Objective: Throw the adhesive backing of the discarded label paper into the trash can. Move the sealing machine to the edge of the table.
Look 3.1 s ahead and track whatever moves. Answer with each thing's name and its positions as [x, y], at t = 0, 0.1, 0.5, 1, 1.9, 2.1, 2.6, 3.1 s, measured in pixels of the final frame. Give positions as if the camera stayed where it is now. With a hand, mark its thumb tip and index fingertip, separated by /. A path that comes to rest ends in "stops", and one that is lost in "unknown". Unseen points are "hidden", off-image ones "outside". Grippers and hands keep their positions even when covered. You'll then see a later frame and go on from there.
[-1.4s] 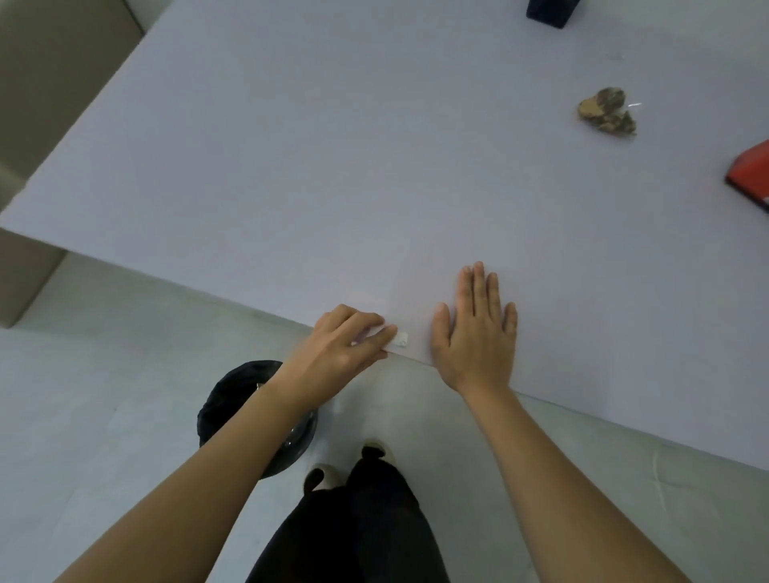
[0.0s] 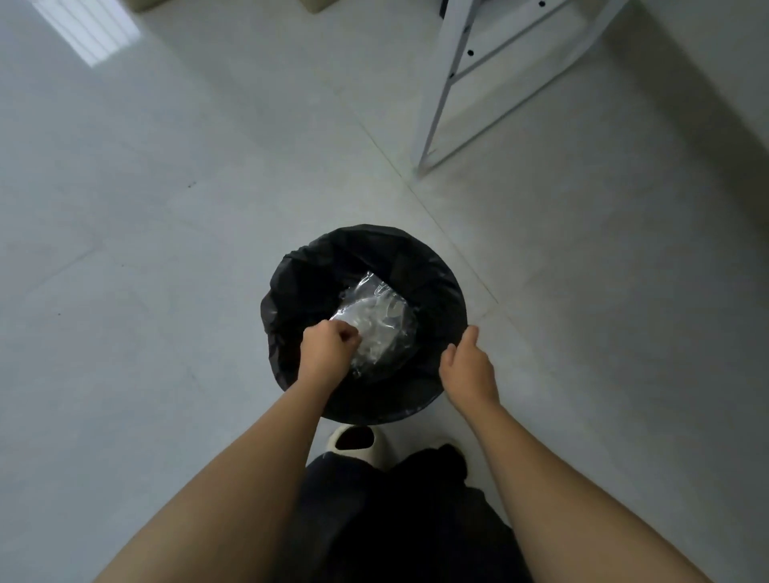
left hand: [356, 333]/[357, 334] [353, 333]/[355, 335] [344, 321]/[349, 312] unknown
right hand: [456, 343]/[466, 339] [457, 345]/[465, 341] [447, 331]/[473, 307] unknown

